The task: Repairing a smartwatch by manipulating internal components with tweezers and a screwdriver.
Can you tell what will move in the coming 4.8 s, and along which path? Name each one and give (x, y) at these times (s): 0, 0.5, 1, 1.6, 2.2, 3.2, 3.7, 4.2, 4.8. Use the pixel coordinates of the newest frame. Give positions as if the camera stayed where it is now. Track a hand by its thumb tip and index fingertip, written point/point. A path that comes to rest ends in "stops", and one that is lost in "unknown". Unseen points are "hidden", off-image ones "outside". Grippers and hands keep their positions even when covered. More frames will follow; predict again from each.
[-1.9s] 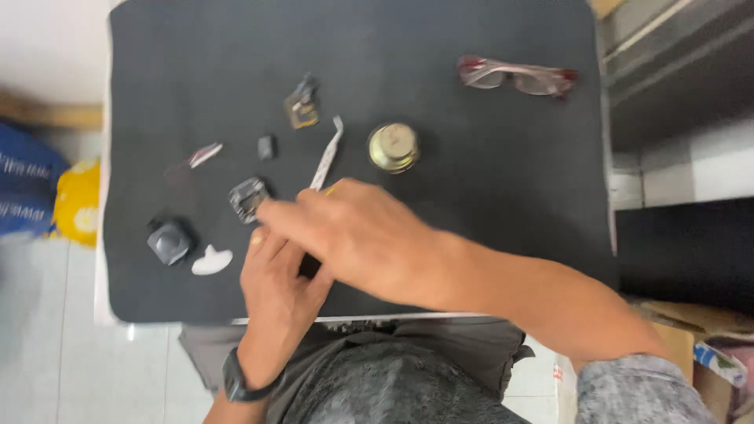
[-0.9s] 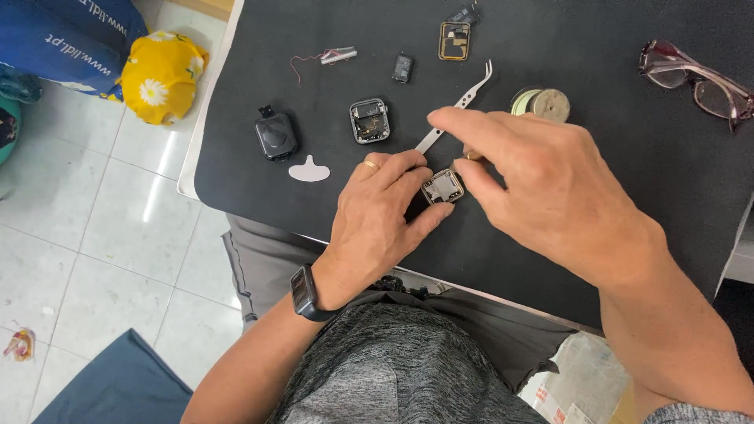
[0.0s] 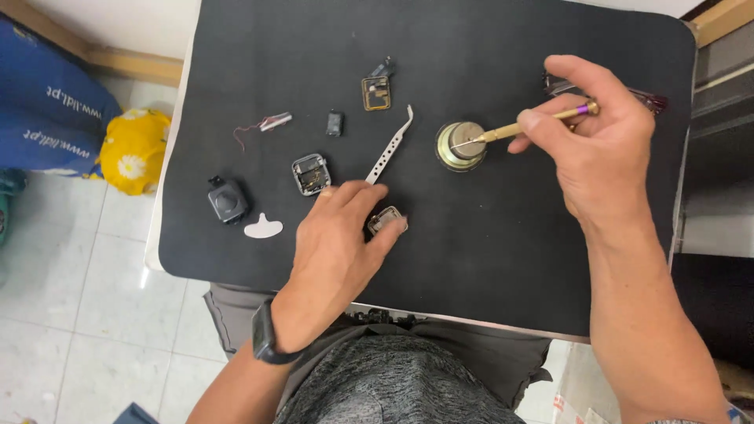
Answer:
gold precision screwdriver with purple band: (527, 125) (534, 123) (545, 118) (548, 130) (526, 163) (524, 225) (522, 257) (512, 254) (512, 256)
open gold smartwatch case: (388, 223) (390, 225) (392, 228) (392, 228) (383, 220) (386, 216) (390, 225) (397, 242) (397, 244)
left hand: (398, 221)/(383, 190) (460, 147)/(465, 132) (455, 143)/(459, 144) (373, 185)/(378, 191) (388, 237)/(364, 213) (386, 229)/(370, 213) (393, 238)/(371, 212) (387, 246)/(386, 234) (381, 249)/(387, 229)
right hand: (522, 118)/(545, 65) (528, 116)/(553, 60) (543, 114)/(565, 55) (541, 116)/(545, 80) (513, 138)/(515, 111) unknown

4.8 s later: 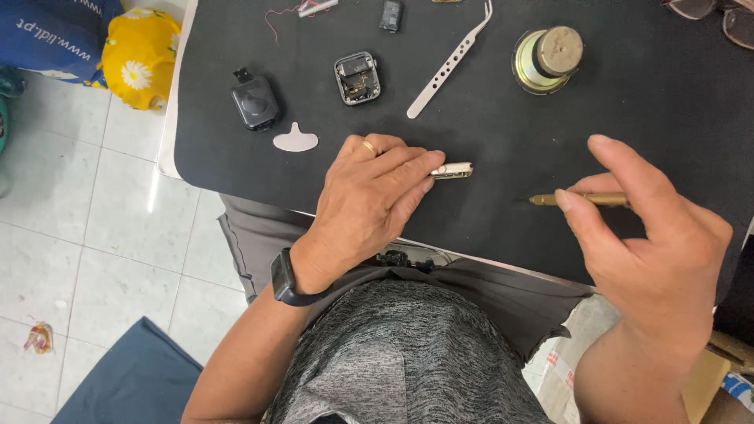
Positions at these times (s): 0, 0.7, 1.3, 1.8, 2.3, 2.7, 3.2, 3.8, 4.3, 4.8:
gold precision screwdriver with purple band: (584, 199) (583, 197) (591, 196) (595, 197) (597, 210) (576, 211) (571, 209) (549, 198) (547, 198) (532, 200)
open gold smartwatch case: (450, 171) (449, 169) (456, 166) (460, 167) (469, 175) (468, 172) (467, 169) (474, 174) (468, 172) (436, 175)
left hand: (429, 176)/(440, 153) (431, 173)/(437, 151) (454, 153)/(452, 134) (464, 187)/(461, 149) (469, 195)/(477, 157) (457, 189)/(471, 149) (451, 185)/(461, 148) (476, 181)/(485, 151) (449, 165)/(469, 154) (416, 180)/(438, 155)
right hand: (576, 179)/(599, 144) (571, 177)/(594, 140) (578, 181)/(615, 138) (578, 183)/(618, 139) (589, 185)/(632, 160) (568, 185)/(597, 164) (568, 185)/(604, 160) (557, 172)/(585, 134) (554, 173)/(581, 137) (534, 173)/(568, 149)

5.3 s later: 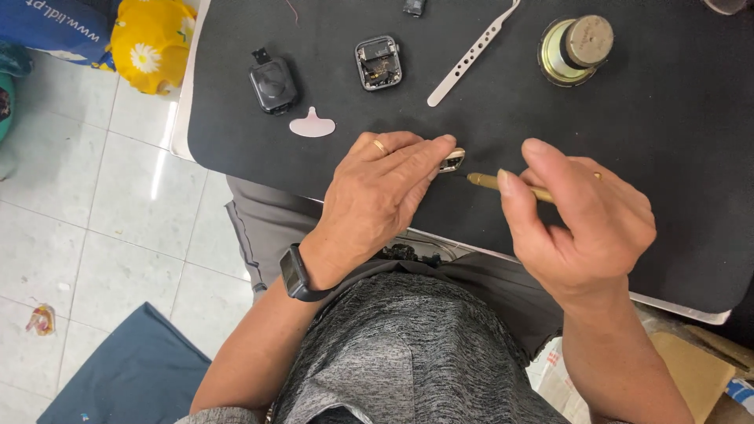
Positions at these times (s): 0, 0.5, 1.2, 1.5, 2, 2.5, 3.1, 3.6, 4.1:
gold precision screwdriver with purple band: (518, 187) (508, 183) (462, 173) (456, 172) (450, 172) stops
right hand: (518, 162)/(533, 149) (507, 157)/(519, 143) (476, 153)/(481, 157) (478, 149)/(469, 158) (470, 155)/(459, 157) (469, 151)/(458, 152) (461, 156)/(454, 152) stops

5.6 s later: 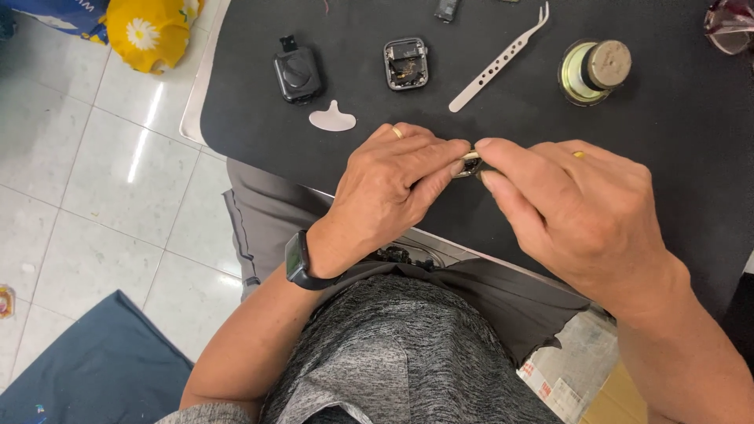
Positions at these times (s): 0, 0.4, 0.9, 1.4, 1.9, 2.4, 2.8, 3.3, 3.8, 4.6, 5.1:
gold precision screwdriver with purple band: (479, 173) (571, 200) (605, 212) (599, 206) (567, 197) (557, 188) (556, 188) (551, 196) (548, 199) (536, 193) (534, 193)
open gold smartwatch case: (468, 164) (469, 166) (473, 165) (476, 157) (481, 156) (482, 151) (483, 150) (501, 160) stops
left hand: (458, 164)/(465, 145) (455, 170)/(466, 152) (459, 169)/(470, 152) (469, 156)/(476, 138) (484, 145)/(485, 133) (478, 164)/(481, 134) (477, 166)/(485, 134) (478, 164)/(494, 154) stops
right hand: (493, 162)/(493, 148) (562, 187)/(577, 172) (619, 199)/(657, 177) (611, 194)/(645, 170) (578, 185)/(610, 164) (568, 178)/(594, 161) (569, 179)/(596, 162) (564, 190)/(590, 172) (567, 190)/(587, 180) (558, 179)/(563, 170) (556, 178)/(559, 171)

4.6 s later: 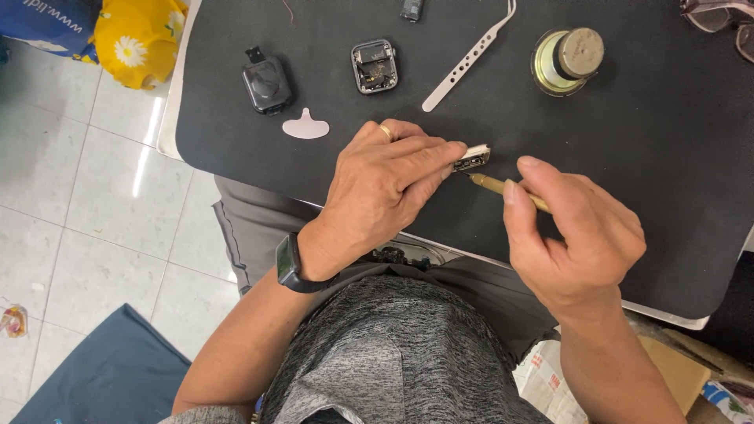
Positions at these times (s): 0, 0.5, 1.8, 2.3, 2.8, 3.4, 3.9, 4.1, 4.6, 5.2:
left hand: (449, 165)/(463, 147) (447, 165)/(462, 148) (426, 150)/(446, 174) (445, 150)/(446, 171) (439, 148)/(441, 176) (431, 148)/(424, 178) (437, 147)/(438, 174) (432, 146)/(402, 154) (440, 146)/(435, 178) (443, 142)/(405, 164)
right hand: (525, 173)/(527, 164) (523, 171)/(524, 165) (443, 174)/(436, 170) (464, 170)/(466, 195) (452, 170)/(448, 191) (454, 173)/(439, 182) (461, 163)/(457, 191) (436, 165)/(433, 175) (480, 176)/(403, 188) (470, 168)/(419, 179)

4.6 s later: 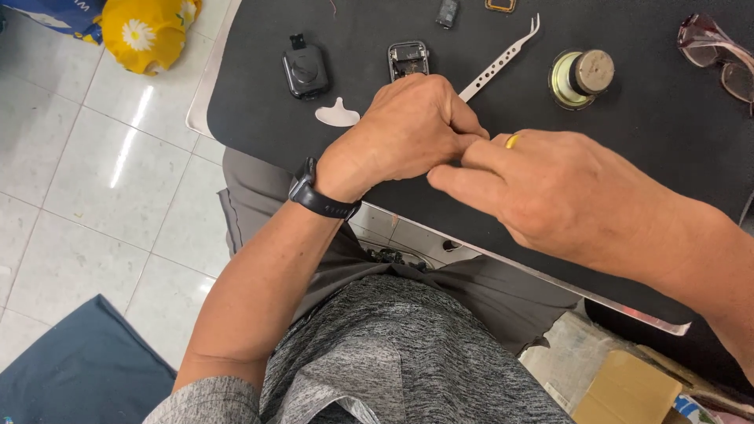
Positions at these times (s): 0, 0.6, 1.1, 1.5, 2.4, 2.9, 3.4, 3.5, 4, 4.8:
gold precision screwdriver with purple band: hidden hidden (639, 187) (614, 195) (614, 191) (613, 189) outside (736, 68) (681, 88) (689, 89)
open gold smartwatch case: hidden hidden (509, 143) (500, 146) (499, 160) (499, 163) (500, 151) stops
left hand: (474, 141)/(467, 171) (475, 138)/(441, 155) (507, 151)/(504, 123) (496, 166)/(504, 123) (487, 184)/(500, 134) (493, 179)/(506, 144) (499, 168)/(497, 132) stops
right hand: (516, 168)/(443, 175) (507, 161)/(459, 167) (651, 187)/(694, 154) (627, 193)/(664, 158) (608, 193)/(674, 156) (610, 189)/(672, 156) outside (740, 60)/outside (683, 78)/outside (704, 74)/outside

